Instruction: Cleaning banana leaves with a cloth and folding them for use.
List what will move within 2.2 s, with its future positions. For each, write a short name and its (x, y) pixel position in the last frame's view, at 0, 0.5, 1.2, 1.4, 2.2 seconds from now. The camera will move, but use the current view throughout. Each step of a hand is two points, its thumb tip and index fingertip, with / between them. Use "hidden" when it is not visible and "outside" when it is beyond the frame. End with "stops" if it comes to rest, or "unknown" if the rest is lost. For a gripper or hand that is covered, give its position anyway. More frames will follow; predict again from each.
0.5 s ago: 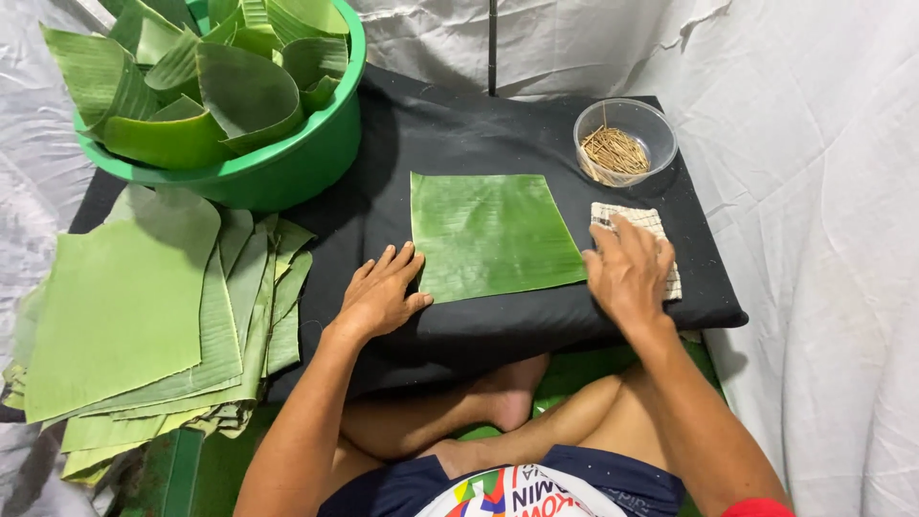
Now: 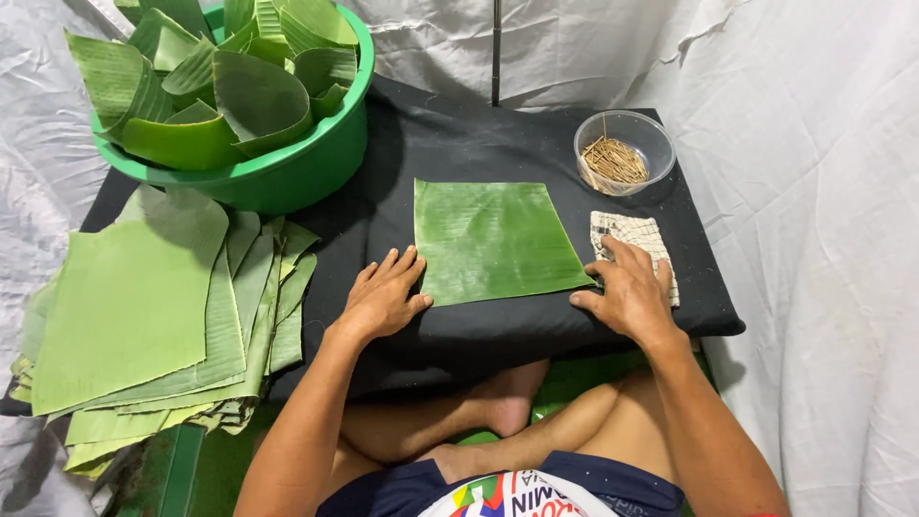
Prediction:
square-cut green banana leaf: (494, 241) (474, 229) (483, 235) (483, 247) (488, 245)
left hand: (429, 299)/(420, 262) (490, 309)/(479, 246) (428, 251)/(422, 236) (430, 262)/(426, 256) (409, 291)/(415, 279)
right hand: (574, 299)/(588, 273) (555, 260)/(559, 255) (549, 243)/(528, 242) (530, 261)/(539, 243) (601, 259)/(616, 227)

